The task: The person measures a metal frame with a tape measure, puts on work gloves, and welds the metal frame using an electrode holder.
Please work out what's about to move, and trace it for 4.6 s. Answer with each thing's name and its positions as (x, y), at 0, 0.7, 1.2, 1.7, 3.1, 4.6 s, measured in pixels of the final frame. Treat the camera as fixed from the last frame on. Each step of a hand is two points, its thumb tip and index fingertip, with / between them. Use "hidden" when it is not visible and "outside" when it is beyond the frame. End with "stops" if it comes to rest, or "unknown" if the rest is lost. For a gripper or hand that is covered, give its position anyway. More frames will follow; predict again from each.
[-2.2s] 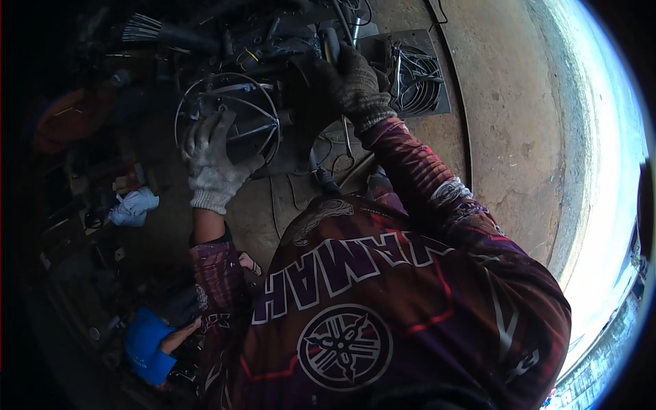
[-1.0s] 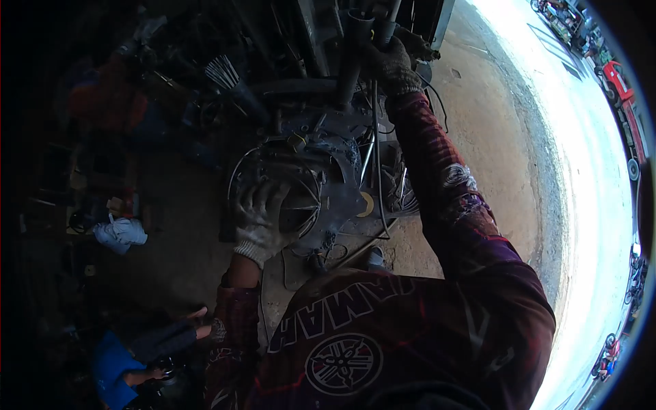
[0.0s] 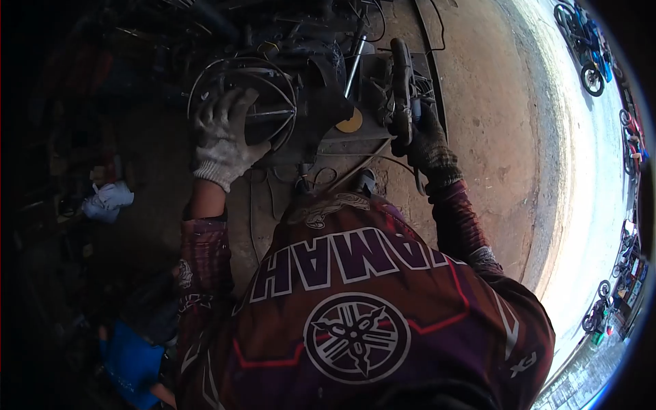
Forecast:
welding electrode holder: (404, 92) (357, 80) (352, 82) (366, 96) (358, 77) (363, 97)
right hand: (397, 120)/(403, 106) (361, 96)/(372, 83) (365, 102)/(367, 94) (376, 132)/(371, 106) (369, 103)/(362, 83) (367, 91)/(370, 77)

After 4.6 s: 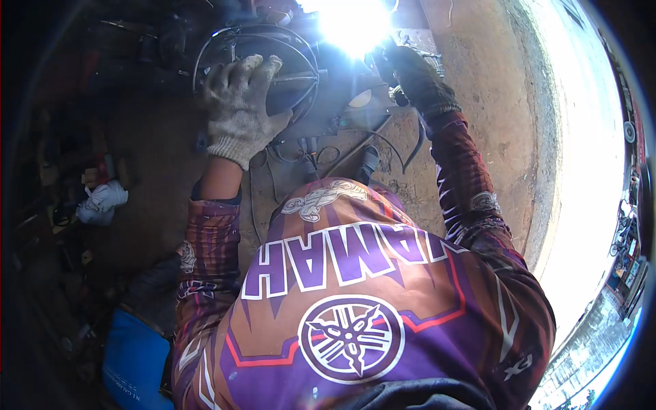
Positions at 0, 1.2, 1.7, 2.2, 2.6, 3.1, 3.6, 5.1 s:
round wire metal frame: (256, 78) (279, 78) (280, 76) (276, 74) (273, 75) stops
welding electrode holder: (385, 66) (360, 122) (345, 120) (336, 117) stops
left hand: (285, 108)/(278, 62) (288, 104)/(284, 64) (282, 108)/(276, 66) (280, 109)/(272, 65) stops
right hand: (388, 60)/(390, 47) (362, 142)/(360, 121) (350, 141)/(352, 122) (341, 142)/(344, 120) stops

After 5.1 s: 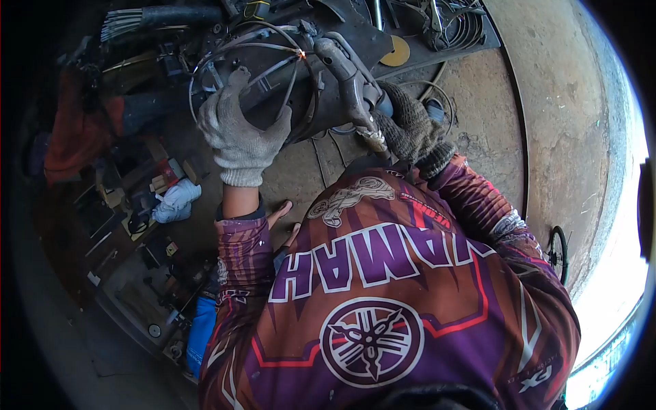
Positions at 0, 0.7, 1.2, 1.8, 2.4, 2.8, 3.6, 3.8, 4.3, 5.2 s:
welding electrode holder: (354, 87) (357, 88) (374, 80) (353, 88) (354, 89) (367, 108) (356, 85) (354, 87) (353, 89) (368, 79)
right hand: (366, 115)/(369, 84) (367, 112)/(364, 86) (380, 116)/(365, 88) (368, 117)/(371, 85) (365, 119)/(368, 85) (371, 94)/(358, 108) (367, 122)/(369, 86) (368, 116)/(371, 83) (366, 118)/(369, 86) (371, 110)/(375, 78)

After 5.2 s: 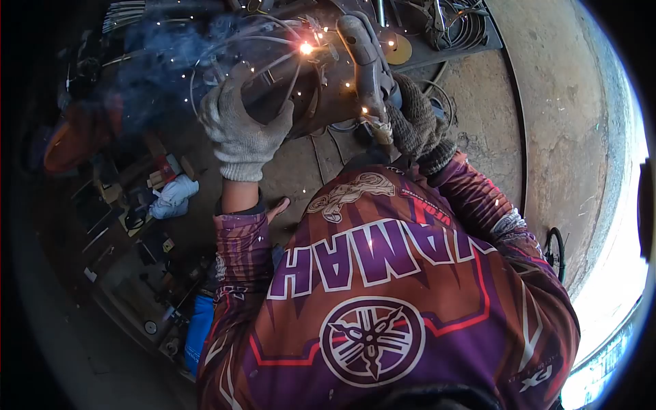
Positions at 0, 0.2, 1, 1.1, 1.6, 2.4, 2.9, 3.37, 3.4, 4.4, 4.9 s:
welding electrode holder: (369, 76) (360, 79) (353, 83) (353, 82) (353, 82) (352, 80) (354, 84) (357, 74) stops
right hand: (371, 106)/(376, 75) (370, 108)/(373, 78) (366, 112)/(369, 82) (367, 109)/(369, 81) (365, 116)/(365, 91) (365, 108)/(367, 78) (363, 110)/(367, 78) (367, 102)/(371, 73) (368, 103)/(371, 75) (366, 108)/(363, 82) (365, 112)/(365, 79)

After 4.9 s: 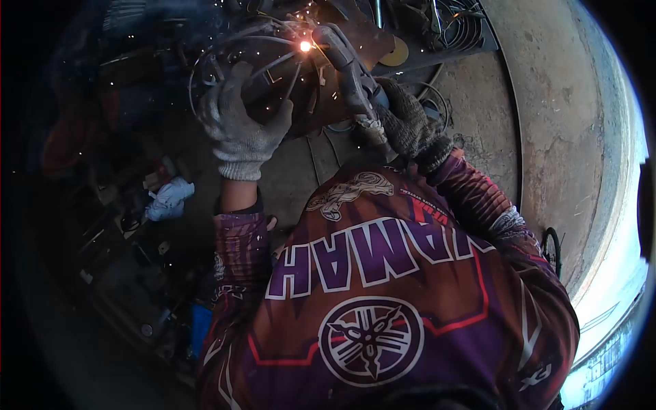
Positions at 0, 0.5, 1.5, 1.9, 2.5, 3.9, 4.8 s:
round wire metal frame: (253, 74) (254, 73) (252, 74) (253, 75) (257, 76) (241, 92) (241, 92)
welding electrode holder: (353, 80) (350, 84) (355, 88) (357, 91) (404, 54) (468, 54) (526, 90)
left hand: (284, 102)/(248, 68) (279, 99)/(250, 66) (287, 99)/(250, 67) (283, 101)/(244, 69) (283, 96)/(253, 62) (341, 133)/(341, 114) (322, 117)/(322, 95)
right hand: (360, 115)/(360, 81) (362, 109)/(361, 83) (363, 108)/(356, 86) (366, 113)/(359, 85) (410, 88)/(388, 67) (456, 84)/(446, 71) (513, 114)/(528, 99)

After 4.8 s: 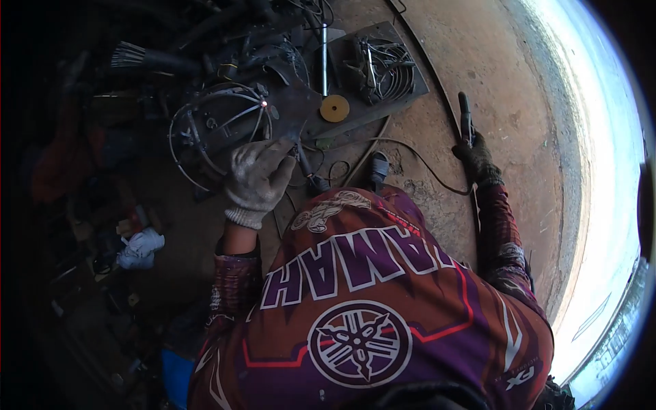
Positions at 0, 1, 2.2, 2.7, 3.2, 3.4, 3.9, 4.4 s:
welding electrode holder: (466, 123) (463, 162) (448, 148) (416, 118) (368, 118) (368, 120) (359, 122) (405, 112)
long welding electrode rod: hidden hidden hidden hidden hidden hidden (207, 173) (279, 68)
left hand: (289, 160)/(288, 142) (126, 60)/(126, 67) unknown
right hand: (455, 146)/(470, 131) (445, 178)/(457, 172) (431, 165)/(442, 163) (402, 158)/(405, 132) (371, 179)/(359, 138) (374, 181)/(362, 137) (369, 183)/(359, 138) (397, 165)/(387, 126)

